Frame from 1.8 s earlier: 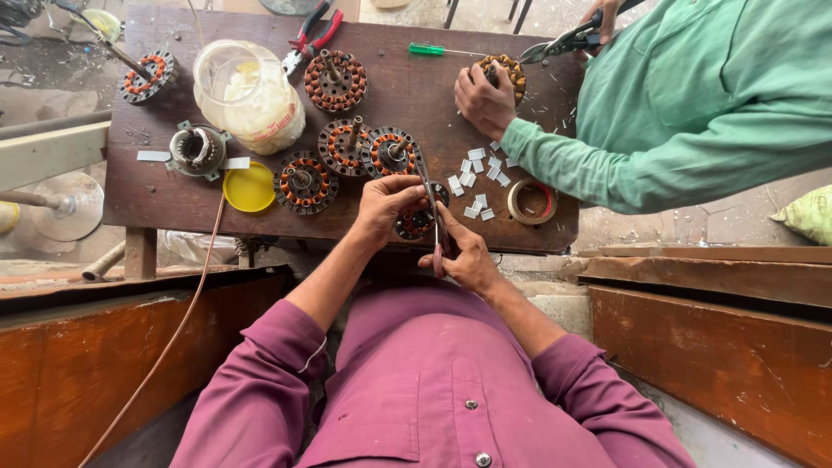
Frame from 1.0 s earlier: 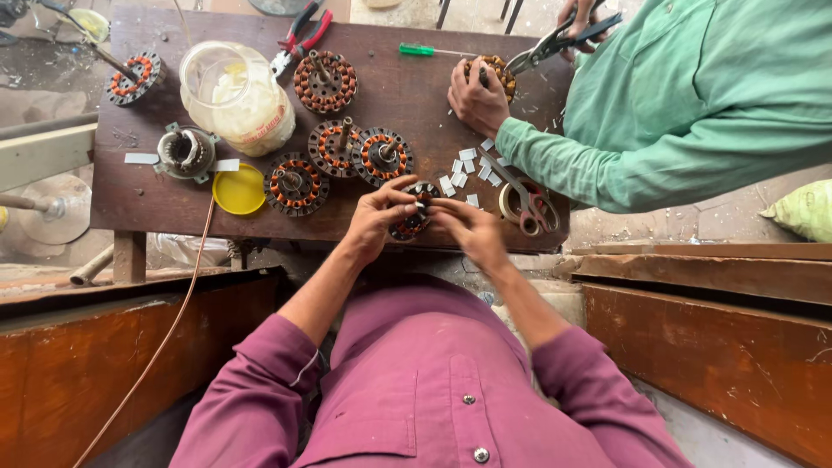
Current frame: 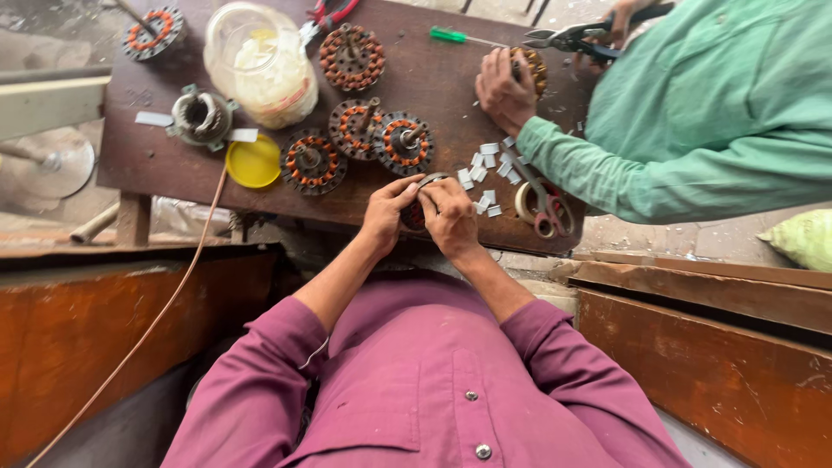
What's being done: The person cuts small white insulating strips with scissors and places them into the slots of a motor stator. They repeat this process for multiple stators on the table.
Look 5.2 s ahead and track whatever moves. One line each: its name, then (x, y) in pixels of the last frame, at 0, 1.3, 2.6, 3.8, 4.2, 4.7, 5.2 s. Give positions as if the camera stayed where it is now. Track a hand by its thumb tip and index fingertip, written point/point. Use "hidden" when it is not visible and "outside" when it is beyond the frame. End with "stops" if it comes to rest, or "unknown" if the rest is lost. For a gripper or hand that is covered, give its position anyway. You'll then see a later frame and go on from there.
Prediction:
small dark stator with copper windings: (421, 203) (427, 201) (426, 200) (430, 200) (425, 201) (432, 201) (436, 195)
small white insulating strip: (481, 205) (481, 205) (437, 184) hidden hidden hidden hidden
small white insulating strip: hidden hidden hidden (483, 204) (483, 204) (482, 204) (453, 194)
left hand: (414, 186)/(423, 177) (415, 181)/(421, 173) (419, 181)/(428, 169) (425, 188)/(429, 172) (424, 189)/(430, 174) (425, 188)/(421, 183) (449, 203)/(445, 189)
right hand: (422, 194)/(426, 189) (478, 186)/(483, 180) (442, 187)/(443, 185) (439, 182)/(441, 181) (434, 187)/(437, 180) (481, 208)/(486, 195) (463, 198)/(462, 192)

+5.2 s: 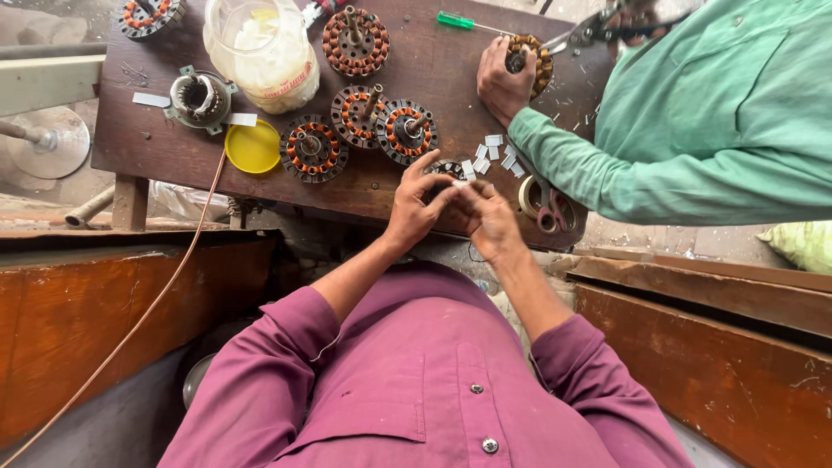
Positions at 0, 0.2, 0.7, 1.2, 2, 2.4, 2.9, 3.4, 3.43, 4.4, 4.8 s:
scissors with pink handles: (545, 192) (545, 192) (545, 192) (545, 192) (545, 192) (545, 192) (545, 192) (545, 192) (545, 192) (466, 214) (458, 203)
small white insulating strip: (459, 185) (454, 189) (449, 186) (451, 182) (431, 170) hidden hidden hidden hidden hidden hidden
small white insulating strip: hidden hidden hidden hidden hidden hidden (468, 164) (475, 165) (473, 166) (453, 164) (451, 169)
left hand: (454, 194)/(451, 179) (449, 195)/(449, 184) (444, 194)/(446, 185) (439, 185)/(444, 173) (423, 170)/(432, 163) (432, 178)/(429, 168) (434, 175)/(430, 164) (433, 172)/(426, 163) (435, 171)/(427, 161) (445, 163)/(447, 153) (443, 169)/(446, 159)
right hand: (468, 189)/(468, 182) (462, 197)/(465, 180) (456, 192)/(452, 186) (456, 182)/(455, 179) (436, 182)/(437, 173) (493, 188)/(494, 178) (461, 164)/(465, 151) (482, 163)/(481, 157) (480, 166)/(479, 160) (459, 246)/(470, 192) (450, 240)/(462, 186)

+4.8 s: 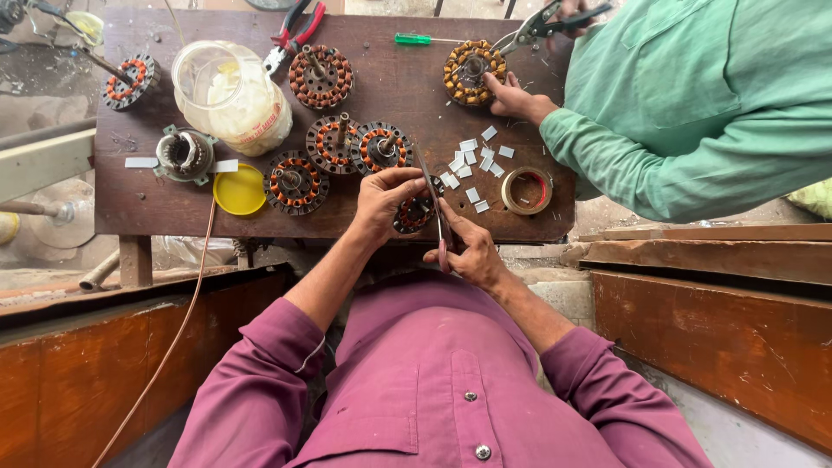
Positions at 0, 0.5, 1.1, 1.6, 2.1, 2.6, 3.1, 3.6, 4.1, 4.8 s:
scissors with pink handles: (435, 214) (528, 175) stops
small white insulating strip: (472, 195) (472, 195) (472, 195) (472, 195) (472, 195) (473, 191) (474, 186) (423, 191) (413, 185) hidden
left hand: (419, 183)/(422, 173) (426, 185)/(431, 176) (422, 182)/(427, 176) (393, 199)/(401, 190) (398, 193)/(405, 185) (404, 191)/(404, 183) (407, 191)/(400, 179) (409, 193)/(419, 182) (405, 189)/(416, 176) (402, 191)/(406, 178)
right hand: (437, 251)/(440, 197) (511, 203)/(514, 180) (433, 199)/(433, 186) (409, 209)/(410, 204) (406, 204)/(406, 197) (451, 196)/(456, 187) (473, 187)/(476, 178) (425, 196)/(426, 189) (422, 185)/(424, 186) (417, 187)/(417, 177)

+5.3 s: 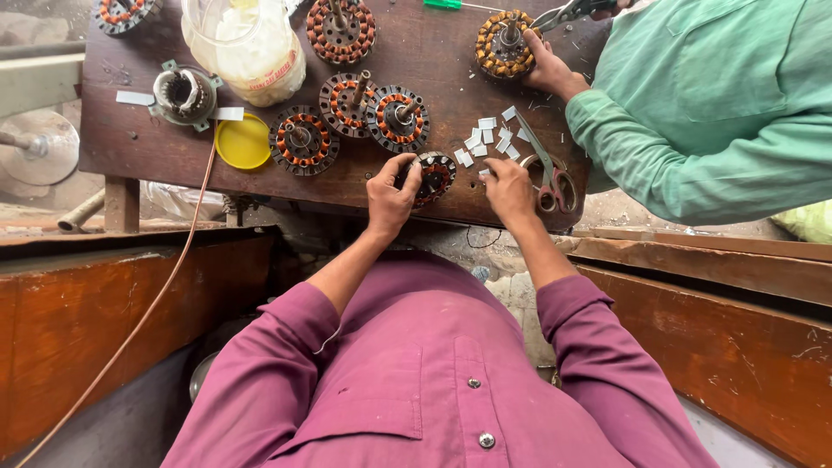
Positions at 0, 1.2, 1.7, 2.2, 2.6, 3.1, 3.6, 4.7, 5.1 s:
small white insulating strip: (486, 173) (443, 151) (426, 157) (441, 159) (445, 171) (435, 165) (429, 159) hidden hidden
small white insulating strip: hidden hidden hidden hidden hidden hidden hidden (479, 142) (442, 167)
left hand: (417, 166)/(414, 155) (424, 155)/(435, 143) (419, 159)/(430, 150) (427, 161)/(432, 146) (439, 173)/(438, 164) (418, 161)/(426, 150) (418, 161)/(428, 152) (419, 169)/(413, 156) (423, 158)/(428, 143)
right hand: (479, 171)/(484, 155) (447, 161)/(446, 158) (431, 162)/(434, 160) (444, 163)/(446, 158) (449, 172)/(449, 160) (440, 171)/(439, 169) (431, 165)/(433, 158) (477, 148)/(479, 141) (443, 173)/(446, 165)

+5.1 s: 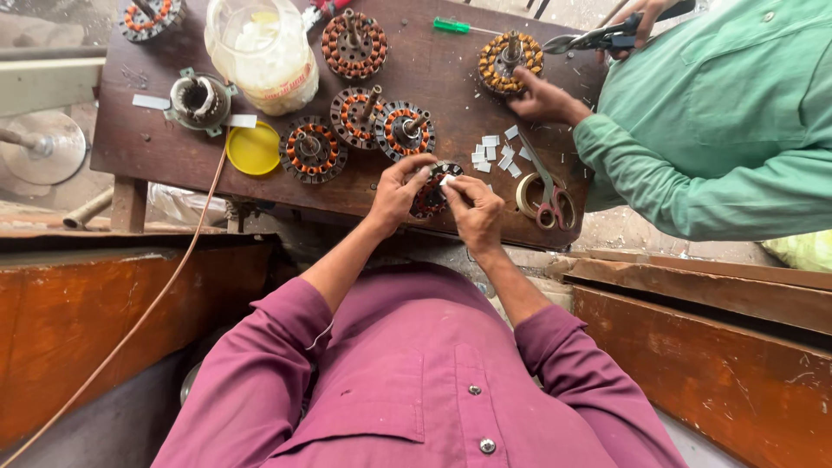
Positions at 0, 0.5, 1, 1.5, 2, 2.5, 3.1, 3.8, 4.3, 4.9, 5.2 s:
scissors with pink handles: (547, 183) (547, 183) (547, 183) (547, 183) (547, 183) (509, 204) (452, 201) (548, 199) (555, 205) stops
small white insulating strip: (446, 182) (430, 171) (438, 170) (445, 168) (453, 167) (444, 165) (442, 174) (452, 189) (452, 182) (430, 171) hidden
left hand: (427, 172)/(433, 158) (421, 174)/(432, 159) (428, 173)/(432, 154) (427, 172)/(440, 145) (449, 169)/(451, 160) (440, 163)/(442, 153) (435, 172)/(439, 165) (448, 194)/(451, 186) (445, 181)/(449, 172) (421, 178)/(432, 167) (418, 181)/(429, 168)
right hand: (446, 188)/(450, 179) (438, 176)/(440, 175) (440, 176)/(442, 173) (438, 180)/(441, 172) (507, 195)/(504, 186) (504, 226)/(517, 189) (449, 239)/(457, 192) (523, 228)/(527, 204) (463, 183)/(458, 175) (437, 175)/(440, 174) (436, 180)/(441, 170)

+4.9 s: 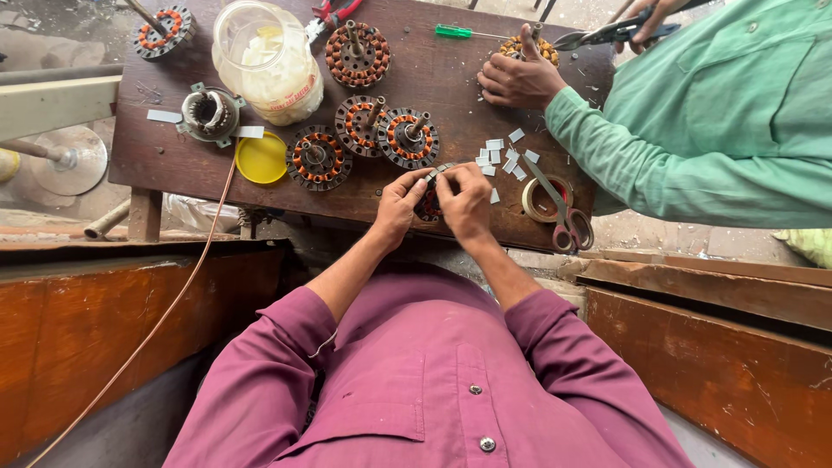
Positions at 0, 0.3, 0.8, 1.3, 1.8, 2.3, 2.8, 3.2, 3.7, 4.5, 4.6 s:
scissors with pink handles: (560, 205) (560, 205) (560, 205) (560, 205) (560, 205) (560, 205) (560, 205) (560, 205) (556, 200) (524, 220) (486, 229)
small white insulating strip: hidden hidden (485, 164) (451, 180) (449, 171) (439, 170) hidden hidden hidden hidden hidden
small white insulating strip: hidden hidden hidden hidden hidden hidden hidden (476, 152) (459, 166) stops
left hand: (424, 181)/(435, 171) (421, 184)/(432, 171) (430, 182)/(426, 171) (447, 175)/(447, 179) (438, 171)/(447, 165) (429, 178)/(438, 166) (433, 182)/(437, 167) (436, 178)/(431, 168) (457, 168)/(462, 155) (448, 161)/(451, 150) (450, 163)/(453, 152)
right hand: (440, 178)/(443, 177) (439, 183)/(443, 173) (487, 168)/(490, 161) (455, 194)/(460, 176) (452, 177)/(453, 174) (445, 174)/(447, 172) (460, 172)/(465, 164) (475, 150)/(473, 144) (536, 191)/(538, 165) (514, 232)/(532, 194) (483, 241)/(494, 197)

